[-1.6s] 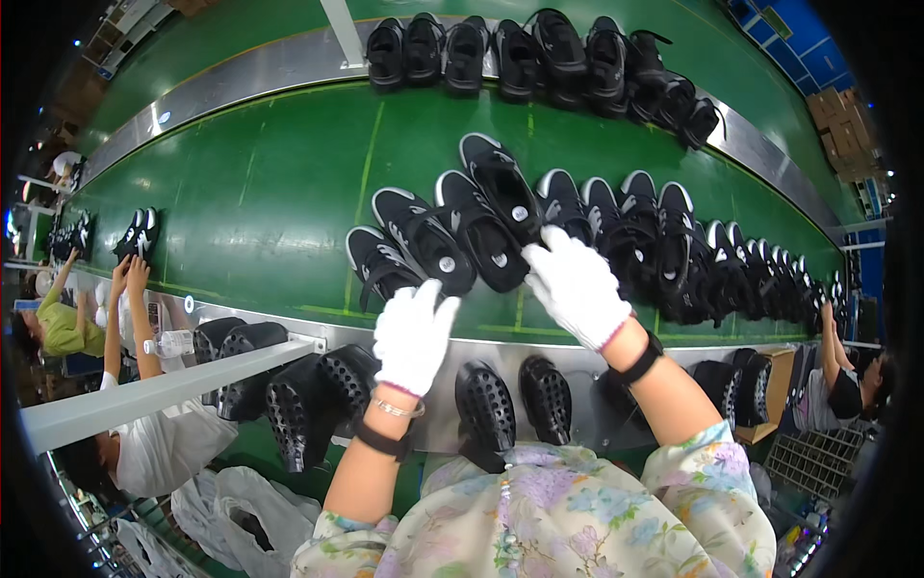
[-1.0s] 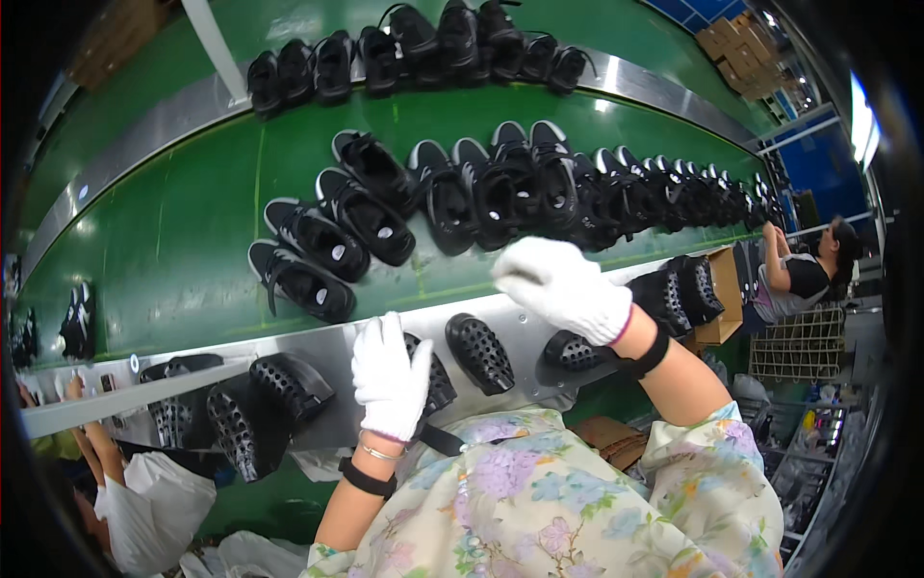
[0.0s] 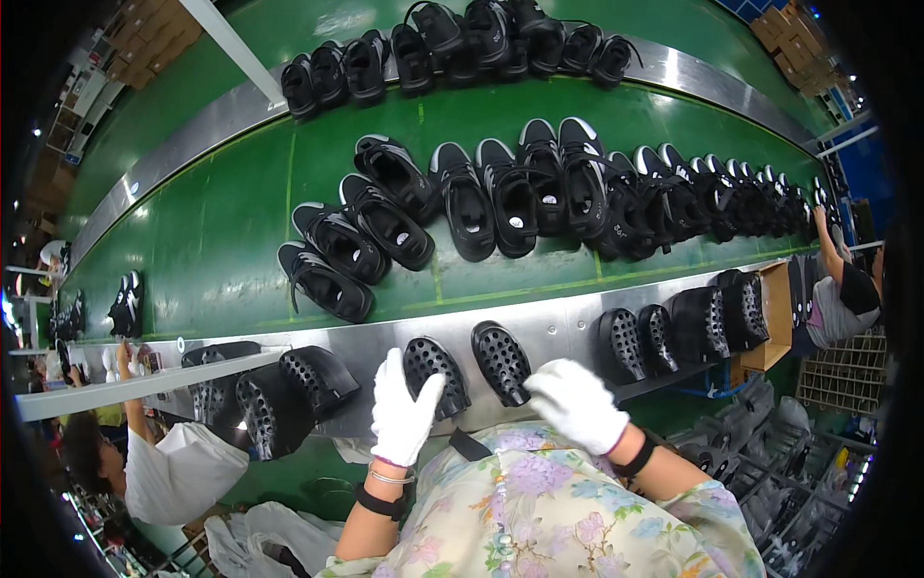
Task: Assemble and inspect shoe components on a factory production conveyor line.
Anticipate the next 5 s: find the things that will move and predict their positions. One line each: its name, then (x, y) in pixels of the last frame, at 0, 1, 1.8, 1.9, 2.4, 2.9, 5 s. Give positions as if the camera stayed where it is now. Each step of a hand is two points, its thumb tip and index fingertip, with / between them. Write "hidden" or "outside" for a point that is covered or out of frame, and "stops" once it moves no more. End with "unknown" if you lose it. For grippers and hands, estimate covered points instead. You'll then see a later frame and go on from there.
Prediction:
black sneaker with grey toe: (325, 282) (325, 282) (325, 282) (325, 282) (325, 282) (325, 282) (289, 285)
black sneaker with grey toe: (342, 243) (342, 243) (323, 235) (322, 234) (316, 243) stops
black perforated shoe insert: (435, 376) (368, 315) (335, 252) (332, 254) (317, 229) hidden hidden
left hand: (440, 381)/(395, 350) (361, 290)/(367, 273) (327, 248)/(320, 244) (326, 250)/(321, 243) (325, 254)/(323, 246) (278, 282)/(272, 265) (362, 313)/(355, 309)
right hand: (543, 401)/(541, 383) (382, 350)/(392, 294) (347, 258)/(358, 230) (344, 261)/(349, 237) (329, 247)/(334, 232) (392, 255)/(392, 253) (270, 300)/(293, 284)

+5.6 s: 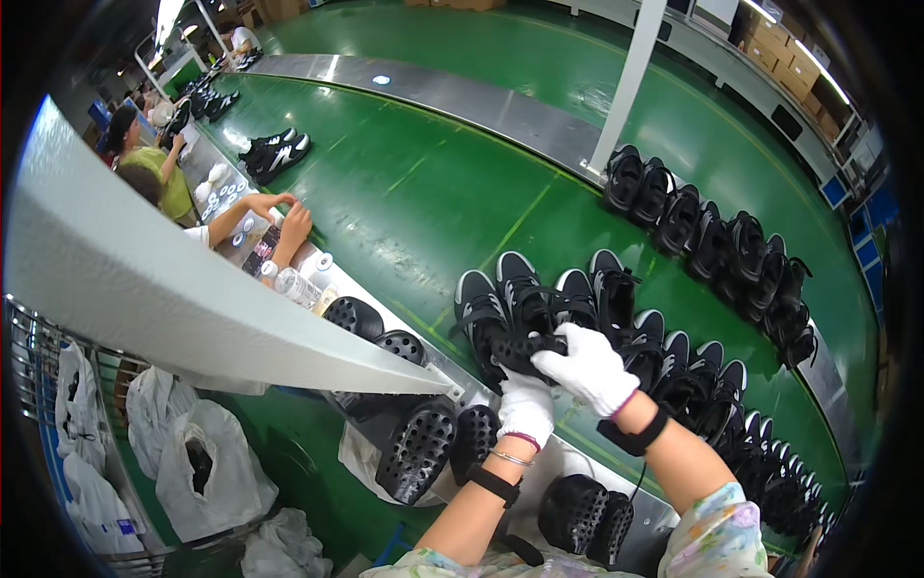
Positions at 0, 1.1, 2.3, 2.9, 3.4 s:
black sneaker with grey toe: (484, 325) (471, 312) (461, 303) (453, 291) (453, 291)
left hand: (541, 393)/(524, 387) (504, 363)/(516, 346) (517, 379)/(504, 371) (496, 367)/(488, 348) (573, 491)/(545, 455)
right hand: (541, 357)/(554, 343) (490, 330)/(501, 327) (472, 345)/(475, 345) (502, 336)/(499, 333) (596, 555)/(602, 540)

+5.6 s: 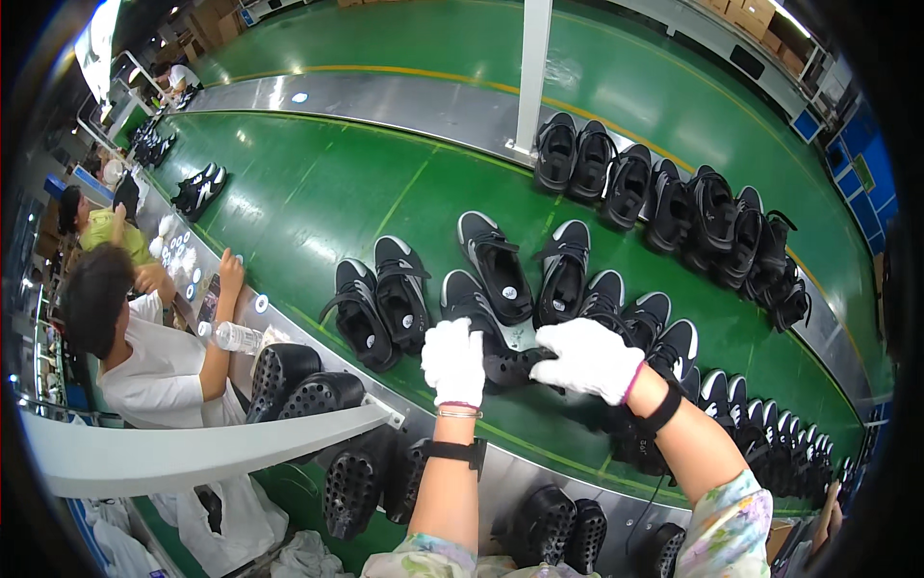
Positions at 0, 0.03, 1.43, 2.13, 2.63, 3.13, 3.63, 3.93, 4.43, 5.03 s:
black sneaker with grey toe: (469, 306) (469, 305) (457, 315) (457, 315) (457, 315) (432, 300) (397, 286) (371, 291) stops
black sneaker with grey toe: (495, 266) (495, 266) (495, 266) (495, 266) (495, 266) (495, 266) (495, 266) (433, 237) (437, 261) (430, 260)
black perforated shoe insert: hidden hidden (585, 564) (575, 555) outside (510, 355) (487, 328) (500, 258) (438, 285) hidden
left hand: (479, 339)/(469, 324) (479, 340)/(468, 326) (489, 381)/(487, 362) (564, 527)/(552, 486) (583, 437)/(582, 414) (482, 317)/(472, 316) (419, 324)/(414, 322) (465, 293)/(458, 264) (464, 311)/(455, 313) (458, 320)/(448, 317)
right hand: (541, 372)/(555, 363) (537, 368)/(551, 359) (682, 504)/(677, 483) (592, 567)/(591, 559) (595, 515)/(620, 468) (551, 317)/(561, 305) (540, 313)/(549, 300) (526, 272)/(544, 261) (460, 288)/(480, 281) (439, 302)/(446, 299)

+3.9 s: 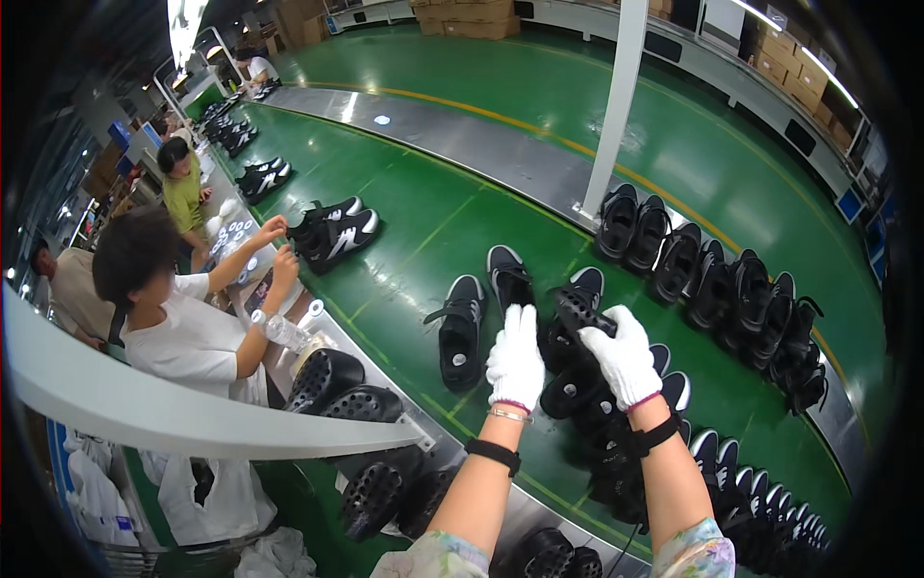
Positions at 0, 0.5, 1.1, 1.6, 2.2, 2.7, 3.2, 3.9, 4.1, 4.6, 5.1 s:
black sneaker with grey toe: (510, 286) (504, 309) (498, 306) (498, 304) (460, 316) stops
black sneaker with grey toe: (582, 289) (582, 289) (582, 289) (582, 289) (572, 304) (525, 349) (512, 363) (512, 363) (512, 363) (508, 351) (502, 353)
black sneaker with grey toe: (630, 382) (630, 382) (630, 382) (630, 382) (630, 382) (547, 380) (543, 347) stops
black perforated shoe insert: (580, 318) (520, 331) hidden hidden hidden hidden hidden hidden hidden hidden hidden
black perforated shoe insert: hidden hidden hidden hidden (541, 561) (541, 561) (541, 561) (556, 555) (553, 493) (565, 407) (545, 402)
left hand: (524, 342)/(522, 314) (517, 358)/(507, 358) (510, 366)/(500, 361) (494, 361)/(488, 363) (555, 367)/(554, 328) (541, 402)/(528, 393) (566, 489)/(556, 464) (566, 528)/(576, 509) (555, 468)/(561, 443) (527, 412)/(524, 395) (520, 427)/(511, 400)
right hand: (585, 332)/(601, 324) (523, 336)/(539, 333) (498, 346)/(504, 344) (479, 339)/(484, 340) (582, 471)/(604, 432) (583, 419)/(586, 413) outside/(584, 574) outside/(580, 577) (556, 543)/(587, 500) (569, 430)/(588, 409) (552, 413)/(567, 388)

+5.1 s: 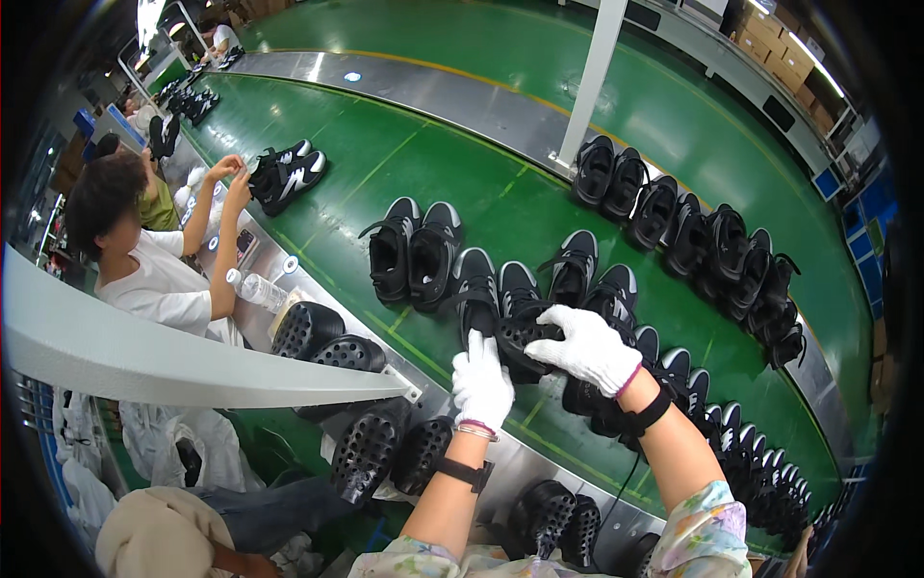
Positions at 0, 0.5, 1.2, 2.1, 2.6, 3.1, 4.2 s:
black sneaker with grey toe: (476, 295) (473, 286) (465, 281) (457, 278) (449, 274) (416, 267) (416, 267)
black perforated shoe insert: (525, 338) (514, 351) (509, 338) (469, 302) hidden hidden hidden
black perforated shoe insert: hidden hidden hidden hidden hidden (609, 520) (607, 499)
left hand: (500, 369)/(489, 342) (484, 332)/(460, 303) (471, 308)/(462, 295) (456, 305)/(446, 296) (450, 306)/(442, 290) (540, 414)/(541, 400) (585, 473)/(592, 428)
right hand: (534, 347)/(546, 324) (516, 353)/(531, 328) (513, 335)/(526, 318) (466, 313)/(481, 294) (469, 283)/(473, 278) (686, 482)/(689, 470) (590, 540)/(601, 520)

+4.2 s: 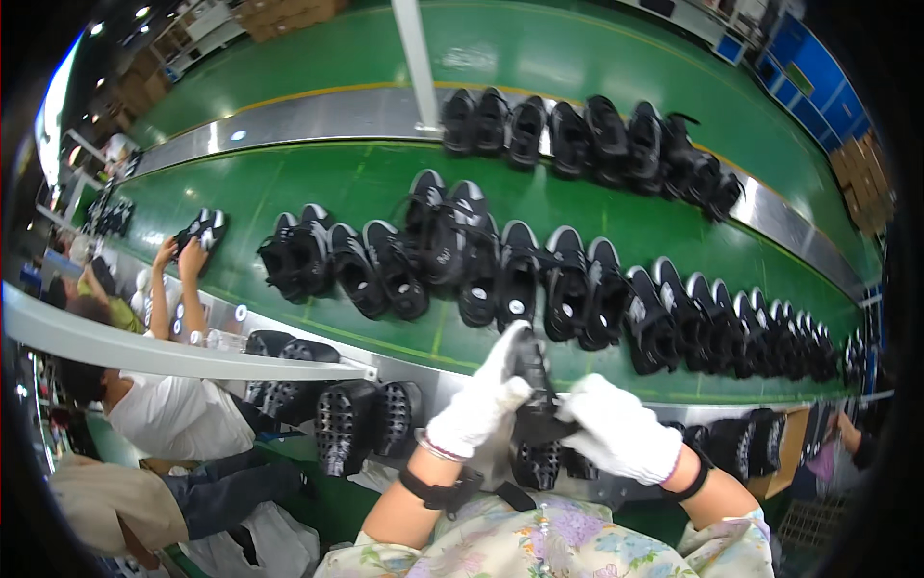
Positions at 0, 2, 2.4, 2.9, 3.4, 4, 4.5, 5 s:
black sneaker with grey toe: (396, 269) (369, 240) (353, 245) stops
black sneaker with grey toe: (422, 214) (422, 214) (403, 174) (391, 184) (376, 195) (452, 158) (500, 42) (501, 111)
black sneaker with grey toe: (453, 234) (453, 234) (453, 234) (436, 168) (421, 183) (469, 194) (508, 105) (549, 100)
black sneaker with grey toe: (479, 275) (479, 275) (479, 275) (479, 275) (479, 275) (479, 275) (425, 226) (425, 231)
black perforated shoe insert: (531, 383) (381, 246) hidden hidden hidden hidden hidden hidden
left hand: (526, 375)/(523, 335) (381, 276)/(375, 264) (402, 221)/(398, 208) (383, 229)/(385, 224) (427, 251)/(419, 240) (413, 254)/(402, 237) (443, 254)/(421, 224) (438, 273)/(431, 249)
right hand: (571, 443)/(568, 417) (392, 266)/(398, 266) (404, 243)/(409, 231) (414, 221)/(416, 213) (391, 222)/(400, 211) (491, 162)/(485, 174) (567, 47)/(554, 58) (519, 129)/(529, 128)

